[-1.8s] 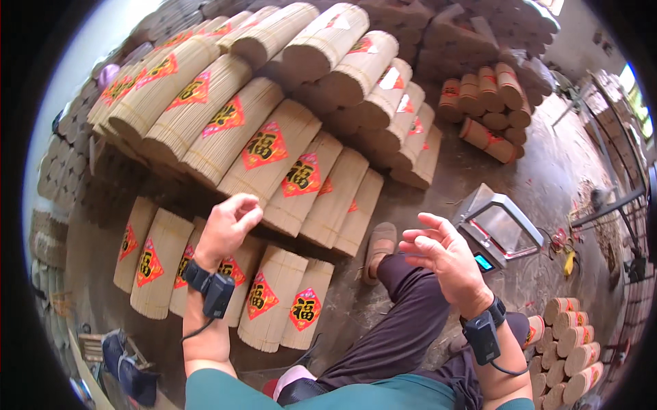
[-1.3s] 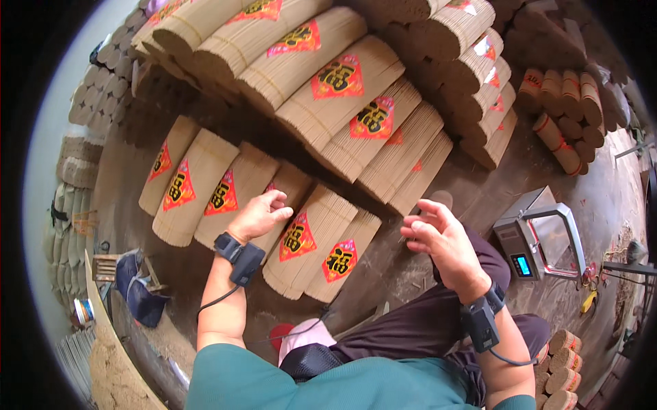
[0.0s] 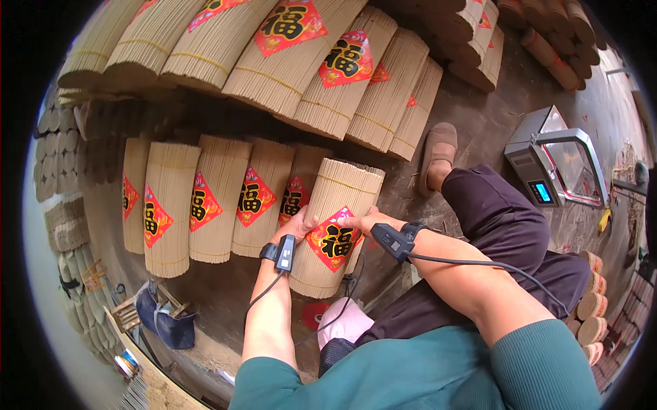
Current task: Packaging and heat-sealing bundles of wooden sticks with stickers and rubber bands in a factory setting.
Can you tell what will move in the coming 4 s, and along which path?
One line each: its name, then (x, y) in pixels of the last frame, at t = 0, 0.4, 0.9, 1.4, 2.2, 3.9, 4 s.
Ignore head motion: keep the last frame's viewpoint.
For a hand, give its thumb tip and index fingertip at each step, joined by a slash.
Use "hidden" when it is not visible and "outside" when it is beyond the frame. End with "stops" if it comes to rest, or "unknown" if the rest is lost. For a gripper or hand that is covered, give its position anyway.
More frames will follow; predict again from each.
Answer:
bundle of wooden sticks with red diamond sticker: (335, 228) (311, 231) (368, 33) (633, 275) (566, 242) (527, 252) (528, 250)
left hand: (315, 218)/(323, 206) (268, 228)/(284, 232) (373, 123)/(407, 116) (642, 174)/(628, 189) (536, 272)/(550, 215) (532, 268)/(555, 257) (531, 267)/(554, 255)
right hand: (340, 222)/(360, 217) (306, 242)/(336, 214) (372, 170)/(409, 77) unknown

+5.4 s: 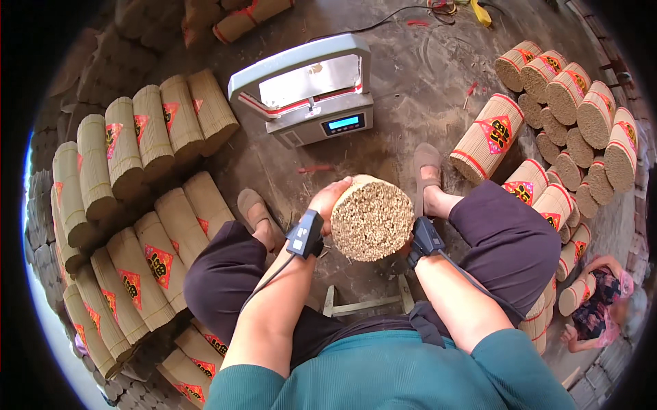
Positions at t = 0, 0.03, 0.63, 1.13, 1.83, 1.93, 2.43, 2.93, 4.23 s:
bundle of wooden sticks with red diamond sticker: (372, 217) (372, 220) (425, 250) (341, 331) (314, 293) (308, 292) (305, 322) (328, 259) (328, 191)
left hand: (351, 177)/(364, 185) (351, 179)/(363, 185) (365, 278)/(345, 195) (237, 277)/(350, 218) (213, 278)/(272, 244) (213, 277)/(261, 245) (227, 274)/(249, 234) (224, 254)/(302, 212) (302, 175)/(312, 162)
right hand: (400, 188)/(367, 195) (400, 190)/(367, 196) (488, 244)/(442, 209) outside/(392, 331) outside/(259, 331) outside/(212, 385) (284, 393)/(222, 319) (407, 195)/(336, 199) (344, 181)/(352, 148)

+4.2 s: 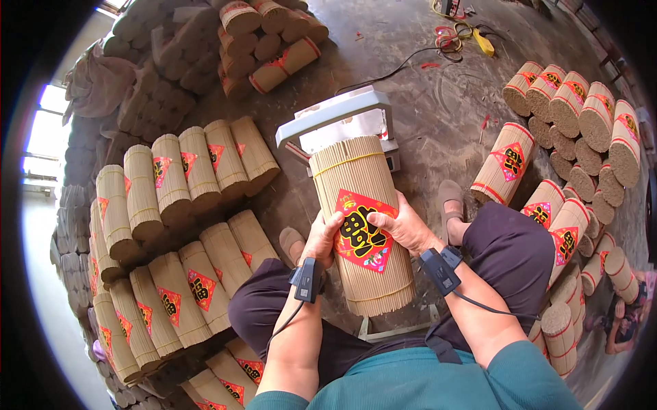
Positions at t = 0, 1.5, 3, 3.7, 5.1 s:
bundle of wooden sticks with red diamond sticker: (361, 225) (357, 194) (357, 195) (372, 194) (350, 156)
left hand: (340, 212)/(347, 202) (335, 178)/(342, 180) (335, 206)/(348, 204) (327, 203)/(340, 203) (323, 156)/(339, 160)
right hand: (374, 215)/(380, 189) (365, 170)/(361, 169) (379, 182)/(368, 189) (369, 191)/(365, 197) (371, 140)/(365, 154)

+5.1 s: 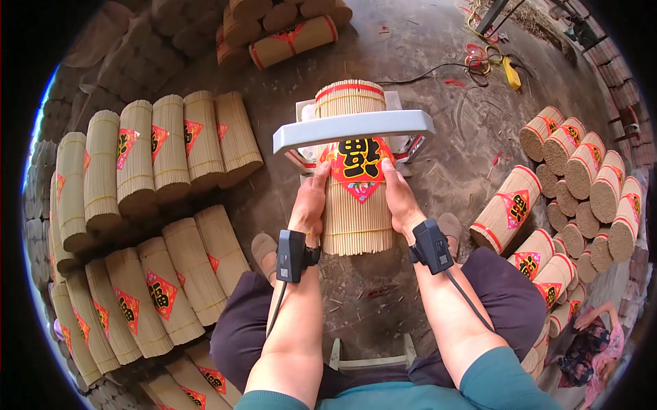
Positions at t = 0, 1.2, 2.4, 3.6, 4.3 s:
bundle of wooden sticks with red diamond sticker: (356, 169) (350, 162) (348, 162) (418, 356) (348, 378)
left hand: (324, 164)/(340, 170) (317, 156)/(334, 164) (333, 175)/(328, 168) (327, 401)/(345, 335) (209, 404)/(237, 337)
right hand: (388, 158)/(371, 168) (380, 154)/(366, 162) (365, 187)/(375, 165) (510, 324)/(444, 313) (391, 407)/(404, 382)

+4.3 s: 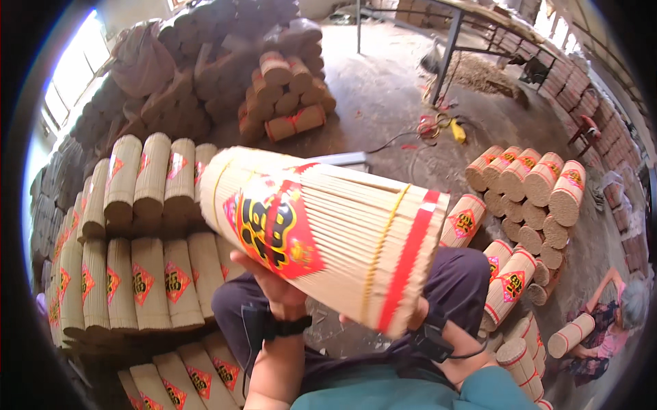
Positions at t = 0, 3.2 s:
bundle of wooden sticks with red diamond sticker: (320, 236) (306, 268)
left hand: (234, 254)/(270, 210) (246, 247)/(281, 232)
right hand: (356, 308)/(357, 263) (367, 304)/(361, 287)

